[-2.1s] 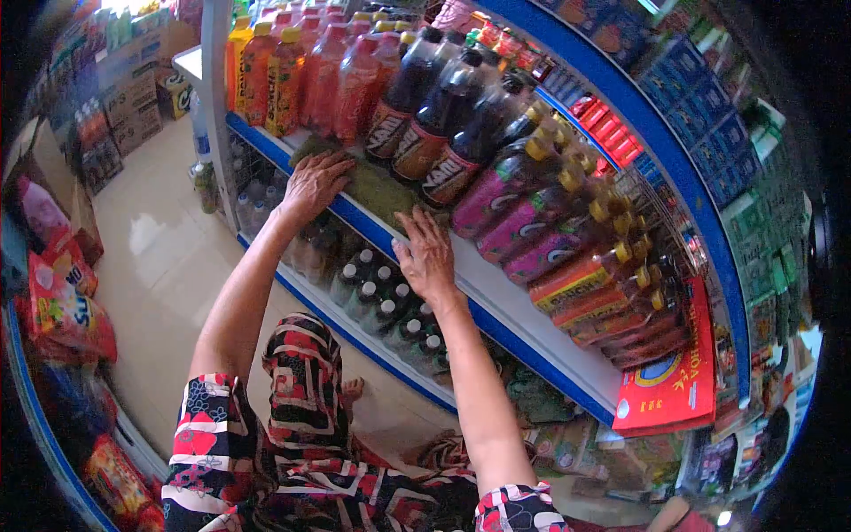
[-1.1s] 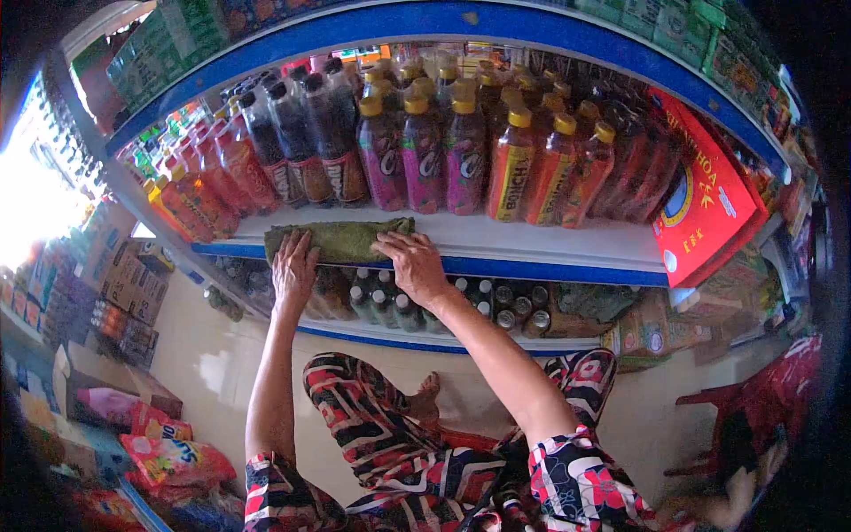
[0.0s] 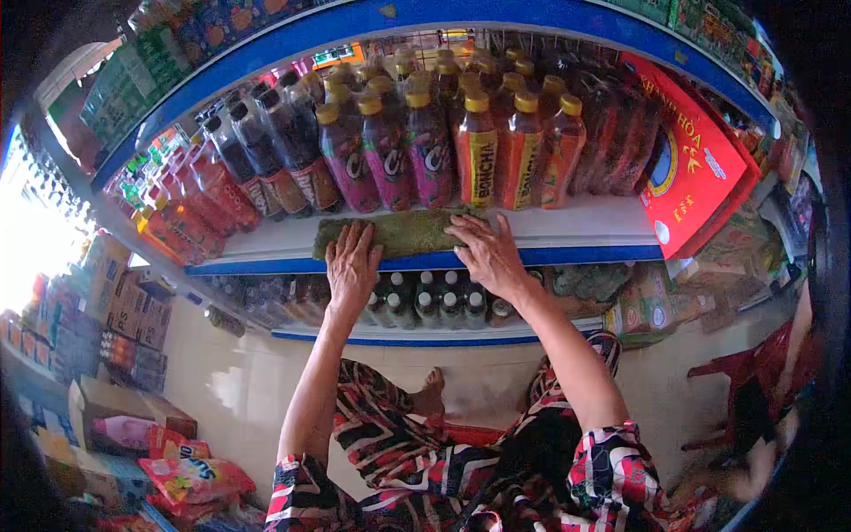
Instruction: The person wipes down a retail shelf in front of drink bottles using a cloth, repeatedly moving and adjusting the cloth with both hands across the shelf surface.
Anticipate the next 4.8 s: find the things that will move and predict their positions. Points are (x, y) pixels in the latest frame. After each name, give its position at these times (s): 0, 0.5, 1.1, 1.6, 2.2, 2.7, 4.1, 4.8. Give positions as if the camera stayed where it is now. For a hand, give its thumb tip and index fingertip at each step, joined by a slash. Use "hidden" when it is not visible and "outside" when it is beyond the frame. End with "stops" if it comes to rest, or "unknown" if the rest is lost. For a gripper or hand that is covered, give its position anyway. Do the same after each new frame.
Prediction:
olive green cloth: (402, 234) (434, 225) (464, 228) (497, 228) stops
left hand: (377, 246)/(365, 226) (428, 248)/(418, 224) (443, 251)/(433, 223) (459, 224)/(451, 222) (456, 217)/(447, 215) stops
right hand: (459, 251)/(452, 229) (446, 248)/(452, 230) (505, 247)/(503, 229) (573, 302)/(549, 280) (646, 448)/(522, 470) (635, 442)/(588, 498) (606, 486)/(632, 488) (575, 473)/(569, 481)

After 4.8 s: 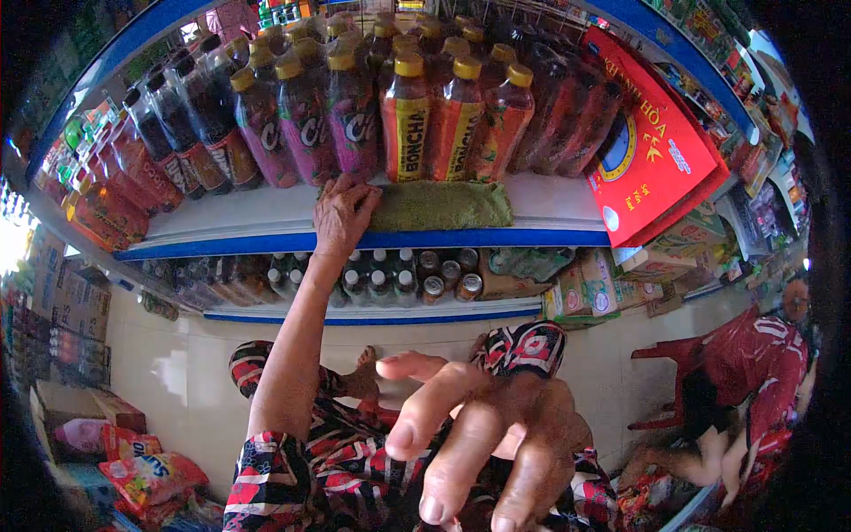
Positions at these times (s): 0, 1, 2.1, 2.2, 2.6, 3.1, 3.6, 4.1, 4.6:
olive green cloth: (423, 205) (420, 206) (419, 206) (419, 206) (419, 200) (455, 205) (538, 203) (514, 190) (541, 201)
left hand: (375, 194)/(368, 190) (379, 199)/(376, 192) (375, 208)/(377, 194) (376, 210)/(378, 194) (410, 227)/(406, 200) (419, 233)/(420, 203) (500, 244)/(510, 208) (504, 246)/(513, 207) (502, 249)/(519, 207)
right hand: (503, 503)/(490, 527) (428, 232)/(445, 198) (446, 241)/(447, 206) (449, 240)/(450, 206) (416, 235)/(433, 203) (485, 235)/(488, 205) (565, 219)/(567, 199) (514, 210)/(527, 186) (569, 219)/(574, 199)

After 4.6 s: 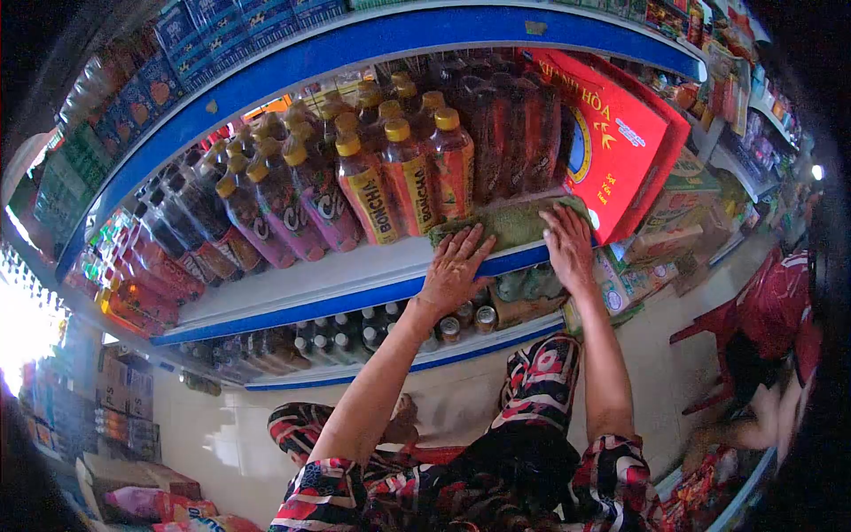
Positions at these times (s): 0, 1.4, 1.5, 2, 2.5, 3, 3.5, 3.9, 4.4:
olive green cloth: (512, 225) (489, 232) (474, 233) (453, 248) (445, 242) (429, 245) (433, 250) (401, 255) (387, 263)
left hand: (487, 280)/(491, 237) (475, 290)/(477, 245) (468, 291)/(470, 248) (427, 292)/(426, 257) (428, 292)/(426, 255) (416, 292)/(413, 261) (406, 287)/(404, 259) (396, 282)/(390, 254) (358, 288)/(358, 266)
right hand: (546, 233)/(546, 211) (502, 251)/(517, 228) (478, 258)/(494, 231) (495, 262)/(495, 237) (464, 256)/(476, 238) (454, 272)/(455, 244) (470, 262)/(473, 238) (405, 285)/(414, 255) (429, 281)/(425, 255)

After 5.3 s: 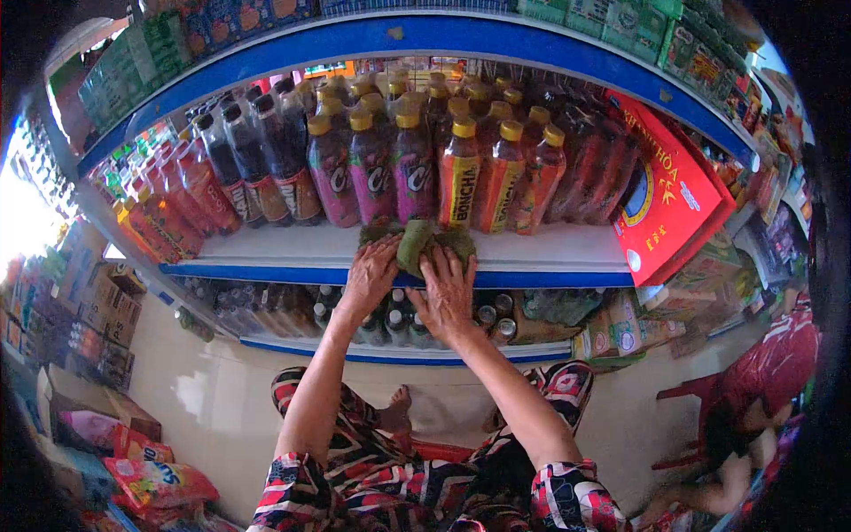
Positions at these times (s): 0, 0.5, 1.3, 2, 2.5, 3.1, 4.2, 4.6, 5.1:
olive green cloth: (416, 246) (409, 248) (396, 247) (310, 246) (275, 248) (271, 249) (310, 260) (349, 267) (396, 262)
left hand: (400, 261)/(403, 238) (366, 260)/(368, 242) (384, 258)/(376, 236) (297, 257)/(293, 236) (259, 256)/(256, 238) (257, 258)/(252, 239) (294, 280)/(286, 253) (328, 298)/(322, 261) (335, 281)/(342, 257)
right hand: (411, 290)/(422, 256) (444, 281)/(448, 251) (430, 291)/(433, 255) (351, 295)/(338, 259) (314, 302)/(300, 270) (314, 301)/(297, 267) (364, 308)/(345, 280) (409, 311)/(394, 288) (462, 297)/(447, 276)

